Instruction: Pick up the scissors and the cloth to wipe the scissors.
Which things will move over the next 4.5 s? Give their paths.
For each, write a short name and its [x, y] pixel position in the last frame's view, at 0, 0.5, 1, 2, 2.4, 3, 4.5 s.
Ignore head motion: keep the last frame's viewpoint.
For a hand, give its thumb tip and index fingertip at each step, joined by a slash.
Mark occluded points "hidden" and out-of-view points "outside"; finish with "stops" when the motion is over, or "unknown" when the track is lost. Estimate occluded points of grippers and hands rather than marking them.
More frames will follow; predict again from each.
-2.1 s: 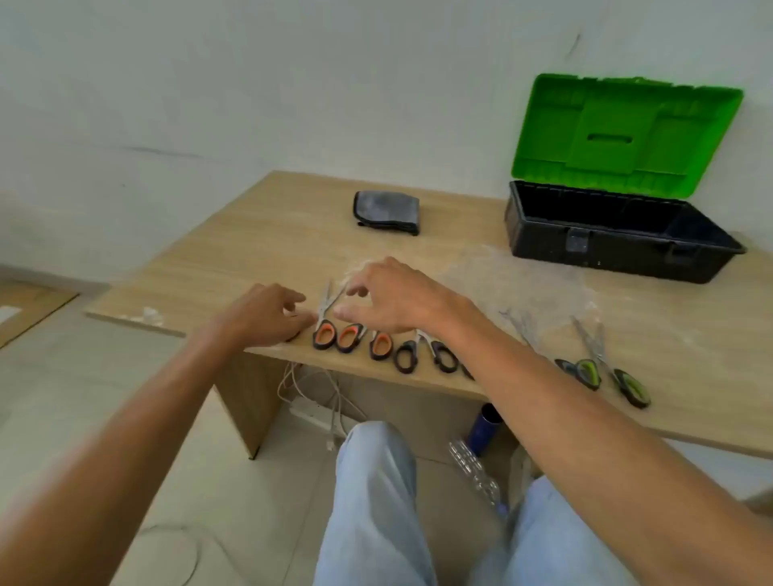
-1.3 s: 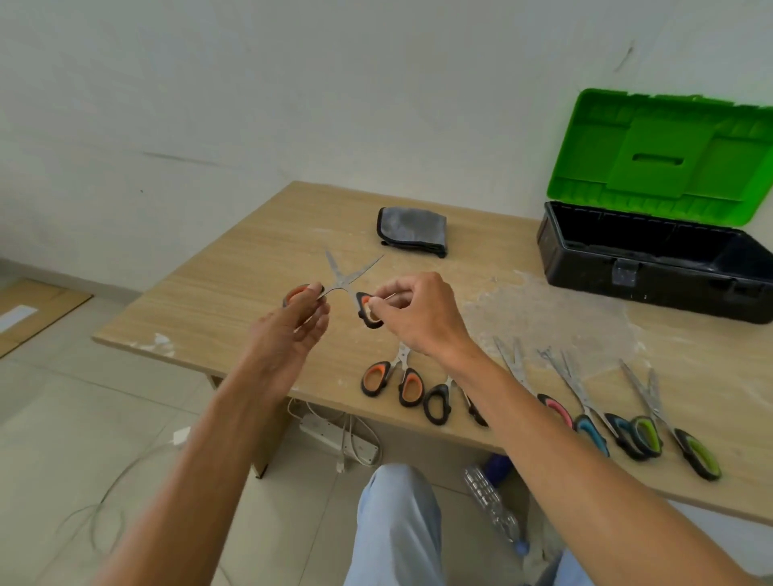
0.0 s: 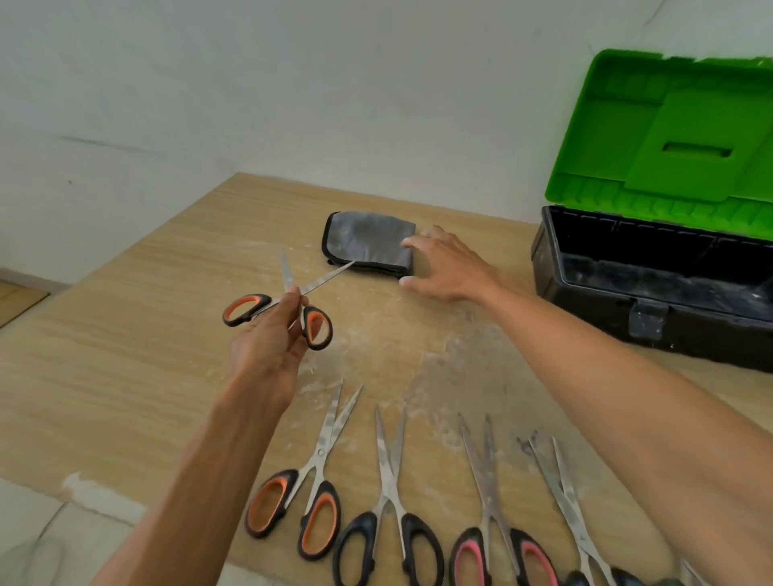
orange and black handled scissors: [294, 295] [289, 280] [268, 316] [253, 298] [475, 543] outside outside
gray cloth with black trim: [368, 242] [381, 269] [386, 300] [523, 286] outside outside hidden
left hand: [300, 291]/[301, 298] [293, 279]/[298, 284] [273, 313]/[279, 318] [251, 294]/[273, 303] [481, 568]/[499, 565] outside unknown
right hand: [403, 279]/[405, 242] [351, 264]/[377, 288] [398, 310]/[421, 328] [531, 216]/[576, 260] outside outside unknown

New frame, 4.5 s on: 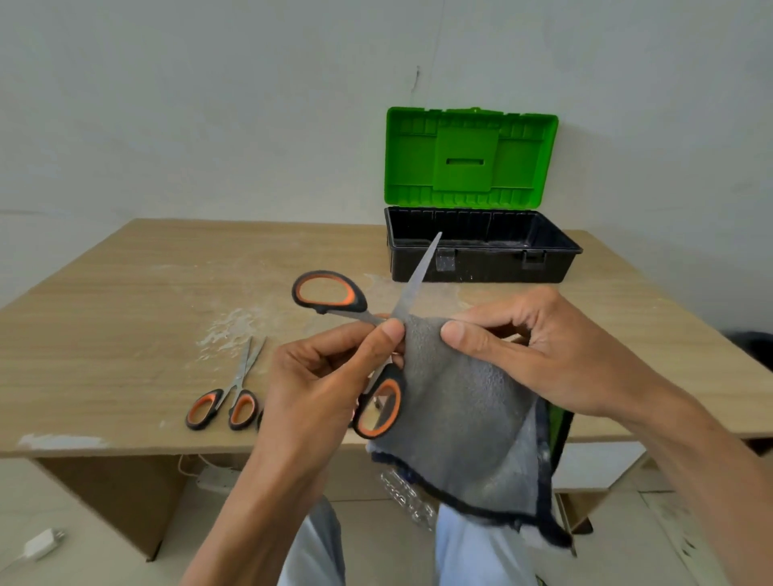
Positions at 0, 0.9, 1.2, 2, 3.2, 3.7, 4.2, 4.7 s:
orange and black handled scissors: [394, 325] [402, 368] [405, 357] [414, 376] [423, 385] [413, 365] [400, 323] [403, 339]
gray cloth with black trim: [465, 417] [461, 456] [452, 431] [485, 437] [474, 458] [467, 439] [466, 402] [461, 414]
left hand: [396, 329]/[406, 343] [405, 372]/[424, 375] [410, 365]/[421, 356] [424, 381]/[427, 388] [432, 387]/[434, 391] [416, 364]/[425, 372] [407, 322]/[417, 340] [411, 339]/[420, 353]
right hand: [451, 333]/[421, 338] [439, 381]/[427, 398] [442, 368]/[423, 385] [472, 375]/[474, 412] [448, 392]/[450, 421] [453, 369]/[450, 395] [449, 330]/[444, 352] [446, 342]/[465, 386]

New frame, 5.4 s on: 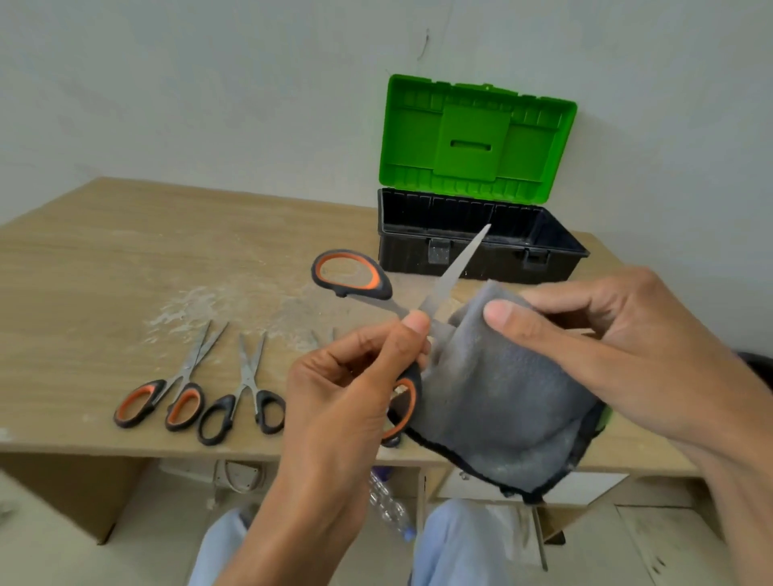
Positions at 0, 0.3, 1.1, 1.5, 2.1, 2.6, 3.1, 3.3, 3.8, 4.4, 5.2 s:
orange and black handled scissors: [419, 319] [385, 361] [358, 368] [363, 384] [369, 375] [354, 376] [373, 401] [389, 405] [382, 403] [372, 407] [365, 404]
gray cloth with black trim: [501, 393] [452, 465] [409, 452] [444, 507] [431, 474] [452, 474] [470, 483] [449, 490] [452, 491] [466, 504] [440, 473]
left hand: [428, 314]/[439, 345] [391, 363]/[407, 372] [364, 379]/[381, 375] [370, 387]/[388, 391] [376, 379]/[393, 386] [363, 382]/[377, 393] [382, 403]/[393, 415] [397, 412]/[408, 415] [400, 408]/[408, 414] [383, 406]/[399, 426] [374, 406]/[389, 419]
right hand: [494, 307]/[468, 323] [430, 383]/[437, 409] [391, 386]/[415, 440] [408, 403]/[450, 456] [412, 394]/[443, 432] [426, 389]/[454, 434] [457, 404]/[454, 437] [426, 402]/[419, 435] [440, 410]/[438, 441] [456, 431]/[444, 448] [435, 438]/[449, 440]

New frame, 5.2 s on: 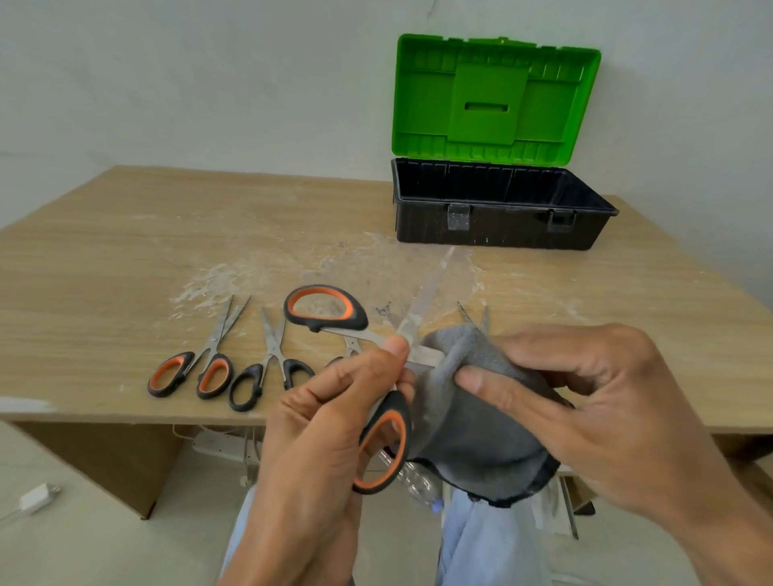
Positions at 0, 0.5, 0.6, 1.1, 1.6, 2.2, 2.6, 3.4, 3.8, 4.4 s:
orange and black handled scissors: [400, 344] [392, 348] [414, 358] [402, 366] [361, 347] [363, 322] [353, 306] [420, 375] [405, 367] [409, 382]
gray cloth with black trim: [479, 417] [482, 438] [472, 453] [496, 469] [527, 407] [532, 395] [558, 372] [484, 437] [500, 447] [487, 443]
left hand: [410, 344]/[425, 361] [405, 351]/[413, 373] [430, 364]/[431, 383] [412, 372]/[419, 385] [369, 358]/[377, 350] [374, 329]/[393, 312] [364, 307]/[379, 290] [437, 375]/[446, 372] [423, 382]/[437, 356] [438, 420]/[428, 393]
right hand: [474, 378]/[485, 388] [497, 377]/[478, 375] [480, 378]/[463, 392] [474, 380]/[463, 410] [586, 347]/[526, 335] [569, 326]/[521, 325] [599, 306]/[547, 303] [469, 377]/[434, 385] [462, 353]/[449, 376] [466, 360]/[442, 382]

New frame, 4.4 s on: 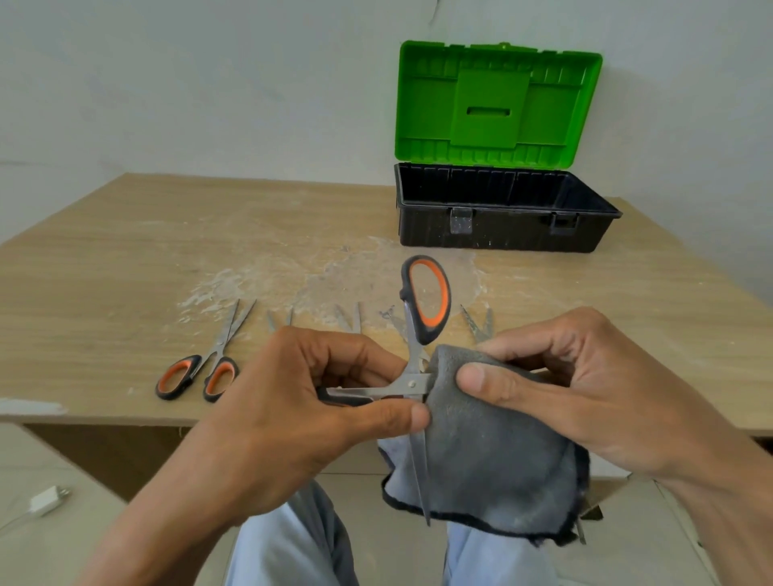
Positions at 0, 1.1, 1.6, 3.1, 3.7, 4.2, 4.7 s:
orange and black handled scissors: [412, 384] [416, 402] [404, 399] [404, 399] [402, 391] [409, 404] [402, 406]
gray cloth with black trim: [489, 445] [490, 463] [508, 467] [503, 474] [534, 470] [520, 480] [519, 474]
left hand: [440, 421]/[430, 395] [445, 435]/[415, 403] [434, 440]/[411, 409] [427, 445]/[411, 406] [414, 392]/[409, 416] [425, 406]/[434, 412] [411, 416]/[416, 411]
right hand: [467, 362]/[444, 384] [454, 391]/[429, 391] [466, 391]/[443, 395] [456, 376]/[445, 409] [498, 373]/[485, 406] [477, 388]/[471, 418] [492, 393]/[485, 416]

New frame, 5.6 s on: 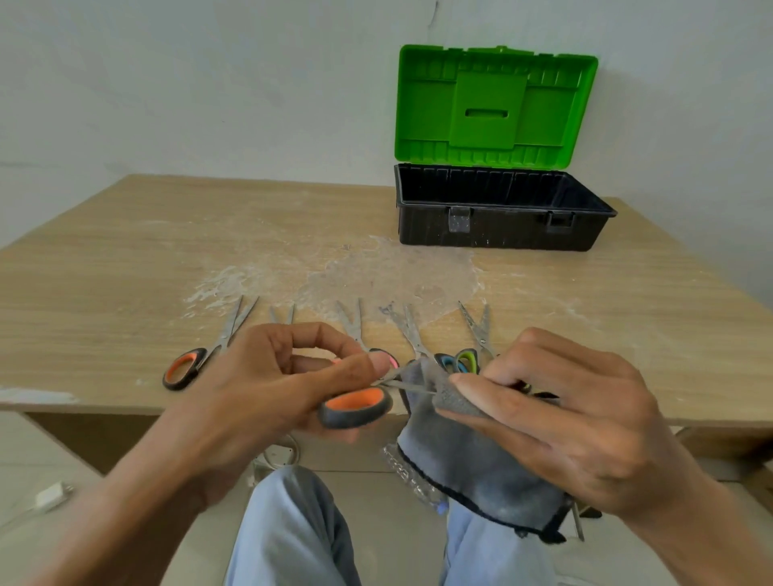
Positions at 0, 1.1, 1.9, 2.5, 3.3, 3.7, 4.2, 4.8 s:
orange and black handled scissors: [383, 381] [382, 365] [382, 360] [380, 357] [375, 350] [368, 346] [371, 344] [375, 352]
gray cloth with black trim: [477, 453] [485, 464] [466, 454] [473, 441] stops
left hand: [392, 368]/[380, 380] [389, 369]/[399, 380] [393, 369]/[399, 379] [394, 367]/[398, 368] [383, 351]/[393, 363] [380, 348]/[389, 347] [381, 348]/[390, 353] [388, 356]/[399, 363]
right hand: [460, 382]/[468, 361] [462, 375]/[454, 408] [434, 368]/[427, 398] [441, 357]/[433, 387] [449, 358]/[436, 380] [451, 355]/[438, 380] [449, 352]/[434, 373] [449, 349]/[436, 375]

